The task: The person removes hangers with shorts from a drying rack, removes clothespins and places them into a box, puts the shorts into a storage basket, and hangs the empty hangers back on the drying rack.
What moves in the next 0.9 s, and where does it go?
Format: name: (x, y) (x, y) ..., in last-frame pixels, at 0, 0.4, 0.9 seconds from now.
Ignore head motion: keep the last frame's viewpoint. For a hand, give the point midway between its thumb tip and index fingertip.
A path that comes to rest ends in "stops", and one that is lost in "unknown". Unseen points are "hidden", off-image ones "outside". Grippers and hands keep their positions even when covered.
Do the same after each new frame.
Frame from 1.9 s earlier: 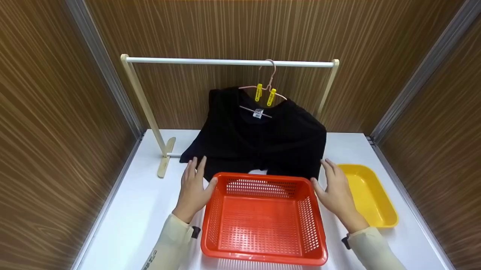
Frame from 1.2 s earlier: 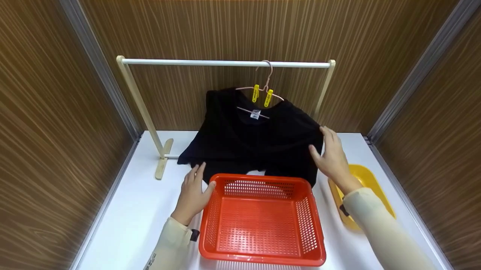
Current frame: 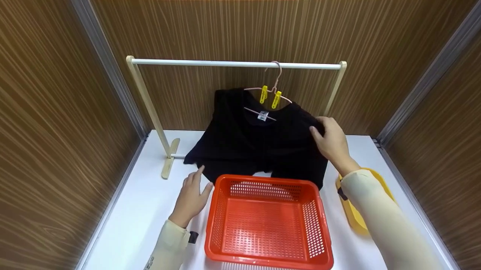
left hand: (212, 173) (213, 173) (223, 170)
right hand: (317, 121) (310, 117) (306, 114)

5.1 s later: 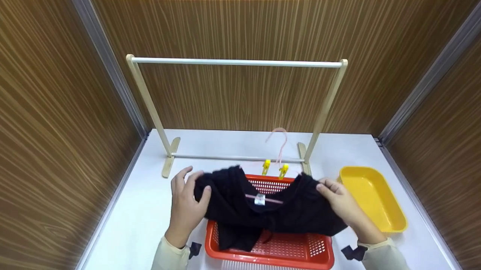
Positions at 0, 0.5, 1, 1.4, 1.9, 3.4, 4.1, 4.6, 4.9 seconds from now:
black garment: (265, 216) (266, 226) (265, 227) (266, 228) stops
pink hanger: (277, 168) (273, 182) (271, 184) stops
yellow clothespin: (283, 172) (280, 189) stops
yellow clothespin: (266, 167) (264, 186) stops
left hand: (211, 178) (227, 187) (229, 198) (231, 201) (232, 201) (224, 204) (225, 203) (230, 205) (231, 205)
right hand: (319, 186) (315, 198) (314, 197) (315, 197) (316, 197) (316, 198) (317, 198) (317, 198) (314, 194)

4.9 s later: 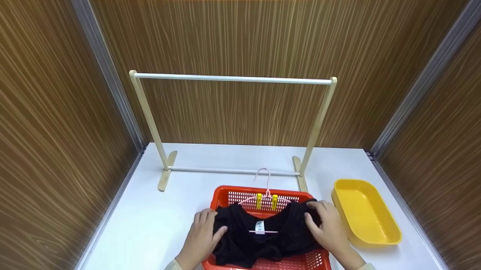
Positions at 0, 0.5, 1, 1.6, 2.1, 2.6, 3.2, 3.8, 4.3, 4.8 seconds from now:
yellow clothespin: (274, 202) (274, 202) hidden hidden hidden (288, 200) (287, 199) (289, 194) (290, 198) (288, 194)
left hand: (228, 218) (228, 217) (228, 217) (228, 218) (229, 212) (227, 211) (226, 211) (224, 209) (224, 209) (223, 205)
right hand: (310, 206) (285, 202) (275, 204) (275, 202) (282, 197) (290, 197) (286, 197) (294, 193) (294, 197) (291, 193)

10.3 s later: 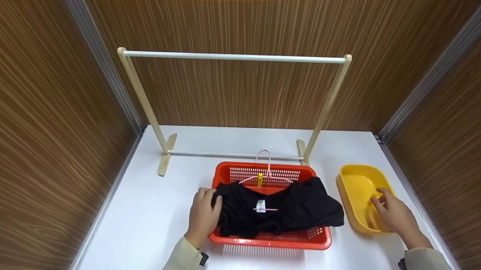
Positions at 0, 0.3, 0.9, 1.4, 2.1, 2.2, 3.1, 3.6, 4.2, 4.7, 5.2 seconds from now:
yellow clothespin: (377, 197) (369, 209) stops
right hand: (377, 192) (372, 189) (314, 188) (313, 190) (314, 191) (314, 190) (313, 190) (287, 182) (265, 180) (268, 181) (269, 183)

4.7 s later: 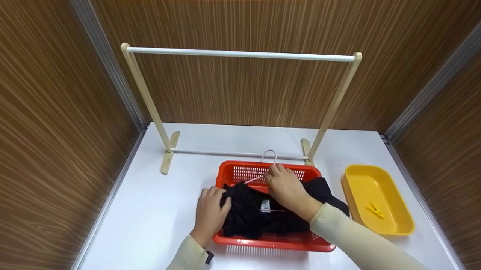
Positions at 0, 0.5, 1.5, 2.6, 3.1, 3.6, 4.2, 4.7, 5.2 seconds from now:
yellow clothespin: hidden (269, 185) (269, 180) (283, 174) (305, 188) (304, 192) (307, 194) (308, 192) (314, 189)
right hand: (272, 180) (273, 183) (275, 180) (293, 175) (313, 189) (311, 193) (314, 196) (316, 194) (321, 191)

